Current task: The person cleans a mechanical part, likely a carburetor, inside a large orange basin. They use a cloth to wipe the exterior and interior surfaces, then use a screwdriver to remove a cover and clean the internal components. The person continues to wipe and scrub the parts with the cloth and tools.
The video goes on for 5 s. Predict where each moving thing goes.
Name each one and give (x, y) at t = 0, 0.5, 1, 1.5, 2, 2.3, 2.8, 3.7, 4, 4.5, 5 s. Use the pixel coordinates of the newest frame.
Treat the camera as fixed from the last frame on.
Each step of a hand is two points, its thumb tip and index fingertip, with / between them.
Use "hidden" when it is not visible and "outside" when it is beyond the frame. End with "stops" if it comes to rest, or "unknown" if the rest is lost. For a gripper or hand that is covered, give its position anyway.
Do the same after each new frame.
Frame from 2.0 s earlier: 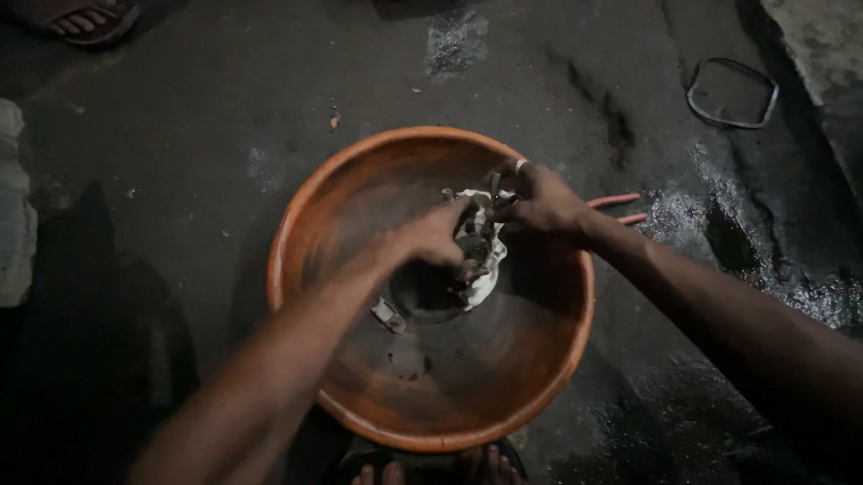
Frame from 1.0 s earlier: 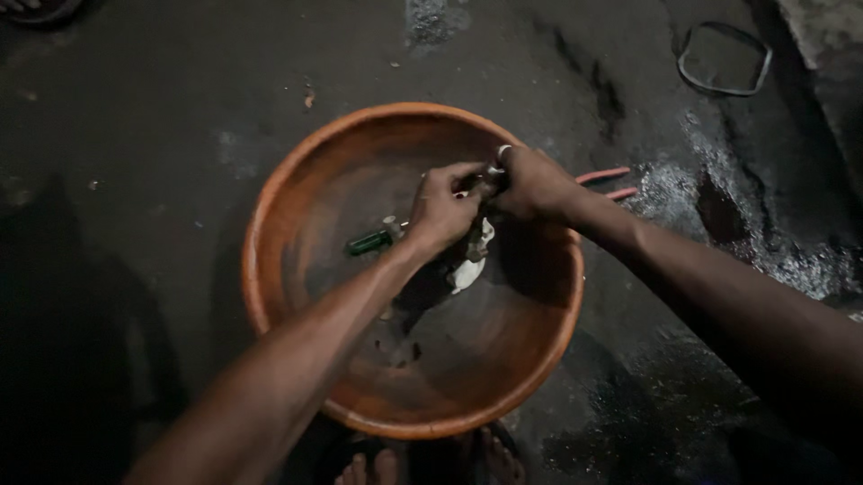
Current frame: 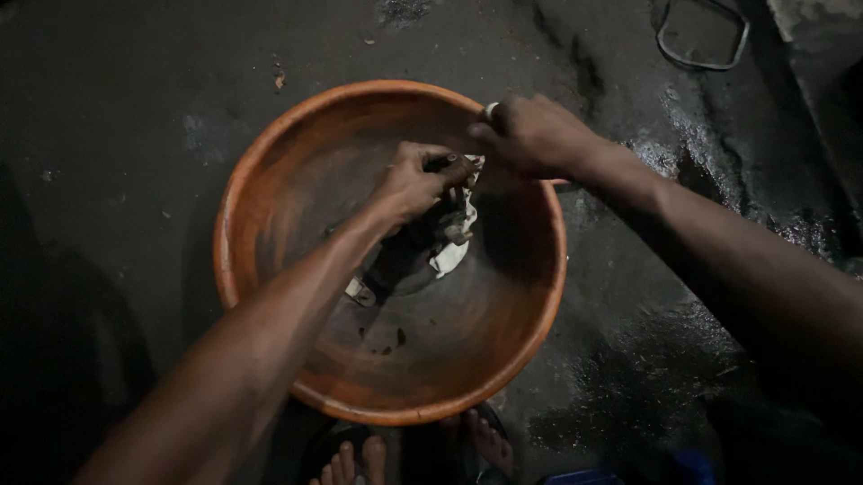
silver wrench: (564, 182) (579, 164) (593, 158) (538, 119) (545, 114) (542, 115) (538, 118) (604, 170) hidden hidden hidden
left hand: (461, 177)/(461, 174) (463, 192)/(454, 181) (485, 211)/(463, 189) (464, 237)/(463, 208) (468, 212)/(463, 183) (473, 215)/(460, 195) (455, 197)/(451, 180) (458, 210)/(472, 188) (460, 207)/(460, 188) (454, 214)/(450, 174) (449, 203)/(469, 188)
right hand: (483, 132)/(501, 138) (452, 161)/(463, 155) (454, 158)/(474, 142) (457, 183)/(465, 170) (442, 162)/(450, 143) (472, 175)/(472, 167) (443, 195)/(457, 184) (457, 167)/(493, 176) (454, 162)/(500, 171) (446, 173)/(497, 185) (449, 178)/(486, 171)

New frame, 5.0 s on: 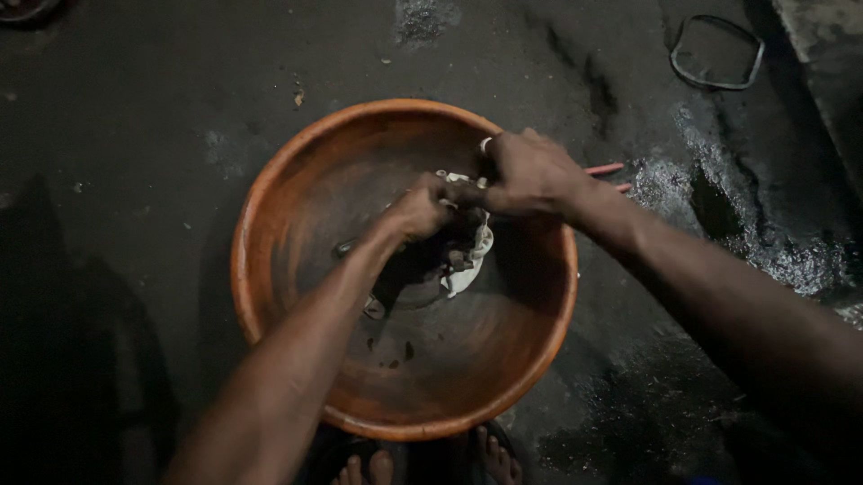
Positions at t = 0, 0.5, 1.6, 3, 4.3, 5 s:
silver wrench: hidden hidden (571, 231) (709, 211) hidden (582, 251)
white cloth: (468, 268) (468, 268) (468, 268) (518, 229) (649, 249) (649, 249)
left hand: (460, 216)/(480, 201) (471, 208)/(481, 197) (482, 189)/(482, 174) (486, 199)/(490, 170) (474, 207)/(467, 192) (488, 218)/(496, 160)
right hand: (461, 192)/(497, 185) (461, 190)/(497, 190) (460, 191)/(467, 163) (595, 166)/(605, 164) (478, 190)/(504, 173) (481, 192)/(472, 168)

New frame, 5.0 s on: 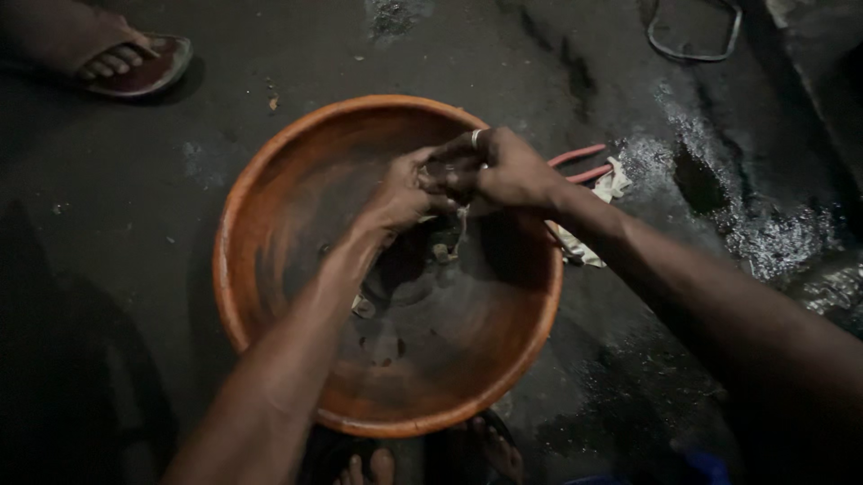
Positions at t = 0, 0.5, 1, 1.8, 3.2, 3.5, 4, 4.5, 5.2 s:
grey metal carburetor: (437, 229) (438, 228) (440, 227) (443, 227) (449, 233) (449, 234) (451, 234) (446, 243) (449, 243)
silver wrench: (550, 233) (556, 247) (561, 228) (568, 235) hidden hidden (602, 205) (608, 171) (615, 193)
long metal bolt: hidden (448, 177) (482, 188) (484, 210) hidden (496, 178) hidden hidden (493, 192)
left hand: (457, 208)/(462, 150) (448, 207)/(450, 171) (454, 227)/(444, 214) (464, 233)/(462, 204) (489, 187)/(485, 175) (493, 194)/(486, 189) (483, 200)/(490, 193) (482, 207)/(473, 209) (498, 210)/(485, 199)
right hand: (446, 183)/(437, 160) (447, 193)/(451, 176) (503, 153)/(497, 146) (495, 182)/(492, 172) (509, 160)/(503, 168) (509, 177)/(513, 166) (495, 174)/(505, 177) (486, 170)/(502, 172) (506, 155)/(514, 165)

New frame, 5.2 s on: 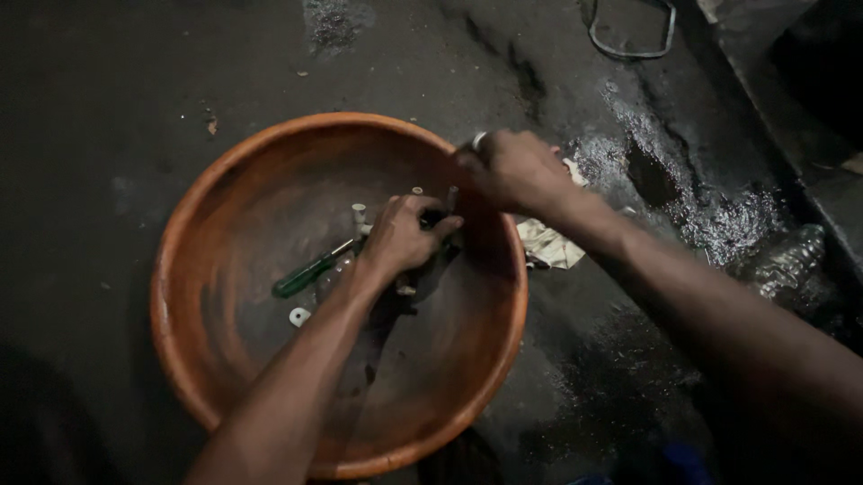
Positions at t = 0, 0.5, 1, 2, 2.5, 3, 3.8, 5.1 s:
silver wrench: (572, 199) (578, 215) (553, 172) (563, 198) (520, 170) hidden hidden hidden
left hand: (457, 222)/(444, 210) (451, 223)/(444, 201) (450, 235)/(458, 219) (456, 238)/(446, 222) (456, 254)/(447, 250) (455, 245)/(452, 227) (448, 246)/(446, 222) (457, 241)/(452, 196)
right hand: (462, 165)/(470, 174) (451, 187)/(474, 197) (450, 201)/(456, 180) (446, 202)/(454, 190) (430, 197)/(448, 203) (455, 213)/(476, 211) (450, 213)/(466, 204) (459, 213)/(459, 206)

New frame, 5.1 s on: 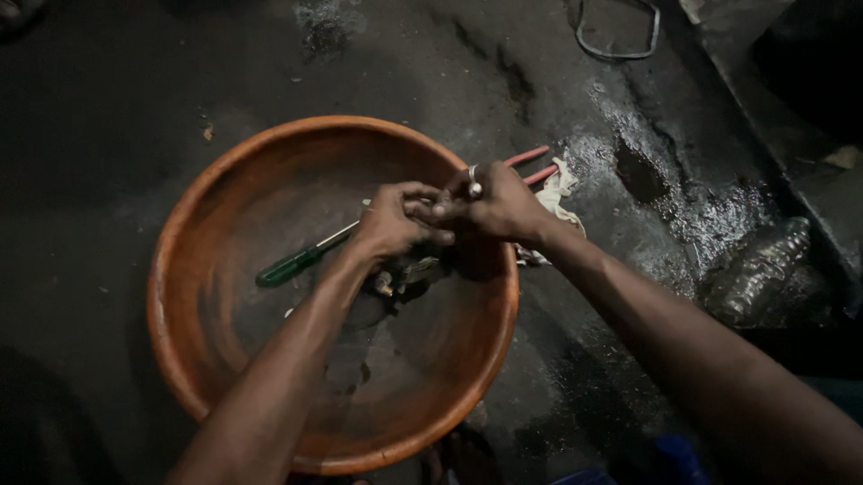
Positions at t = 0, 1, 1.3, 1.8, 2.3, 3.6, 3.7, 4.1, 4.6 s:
silver wrench: hidden hidden hidden (519, 254) (531, 243) (512, 249) (510, 247) (525, 245) (544, 243)
long metal bolt: hidden hidden (441, 219) (441, 219) (453, 212) (435, 216) (435, 216) (437, 206) (439, 196)
left hand: (445, 243)/(439, 199) (431, 233)/(433, 218) (428, 232)/(430, 230) (427, 238)/(430, 229) (424, 258)/(433, 244) (390, 221)/(399, 210) (388, 222)/(395, 211) (412, 211)/(408, 193) (442, 214)/(437, 211)
right hand: (444, 214)/(444, 208) (440, 216)/(439, 197) (450, 212)/(433, 191) (450, 217)/(434, 192) (472, 197)/(465, 184) (441, 187)/(449, 183) (438, 185)/(451, 184) (431, 189)/(453, 193) (479, 147)/(482, 164)

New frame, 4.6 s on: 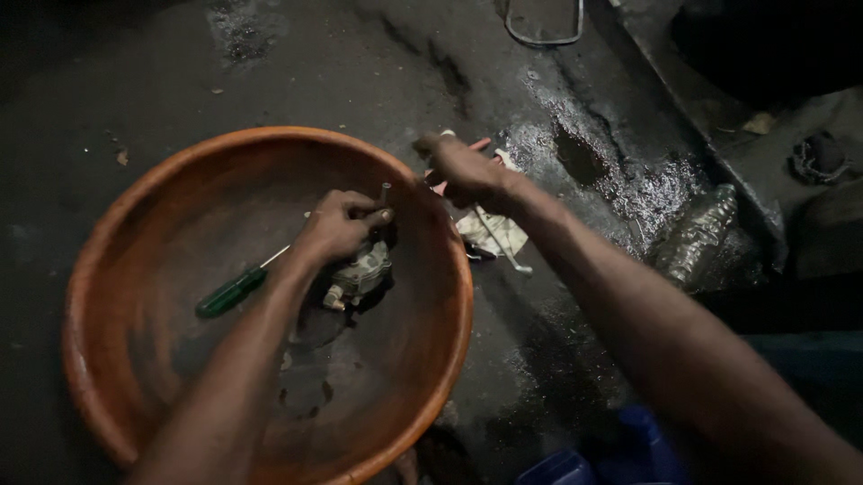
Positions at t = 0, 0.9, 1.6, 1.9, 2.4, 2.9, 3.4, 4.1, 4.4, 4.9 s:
grey metal carburetor: (359, 268) (361, 257) (348, 269) (349, 272) (355, 280) (353, 286) (353, 289) (365, 281) (361, 278) (355, 288)
silver wrench: (494, 234) (478, 217) (478, 185) (457, 158) (476, 172) (476, 176) (445, 190) (441, 282) (480, 261) (460, 160)
left hand: (389, 216)/(384, 213) (364, 201)/(365, 183) (320, 198)/(304, 232) (332, 206)/(315, 238) (382, 243)/(383, 226) (372, 257)/(375, 236) (374, 259)/(384, 242) (382, 244)/(387, 225) (369, 225)/(382, 217) (392, 255)/(394, 239)
right hand: (418, 144)/(424, 160) (384, 180)/(391, 176) (363, 193)/(380, 186) (377, 204)/(369, 176) (390, 205)/(390, 199) (386, 230)/(381, 205) (390, 212)/(384, 206) (387, 201)/(389, 222) (392, 204)/(400, 219) (400, 216)/(394, 215)

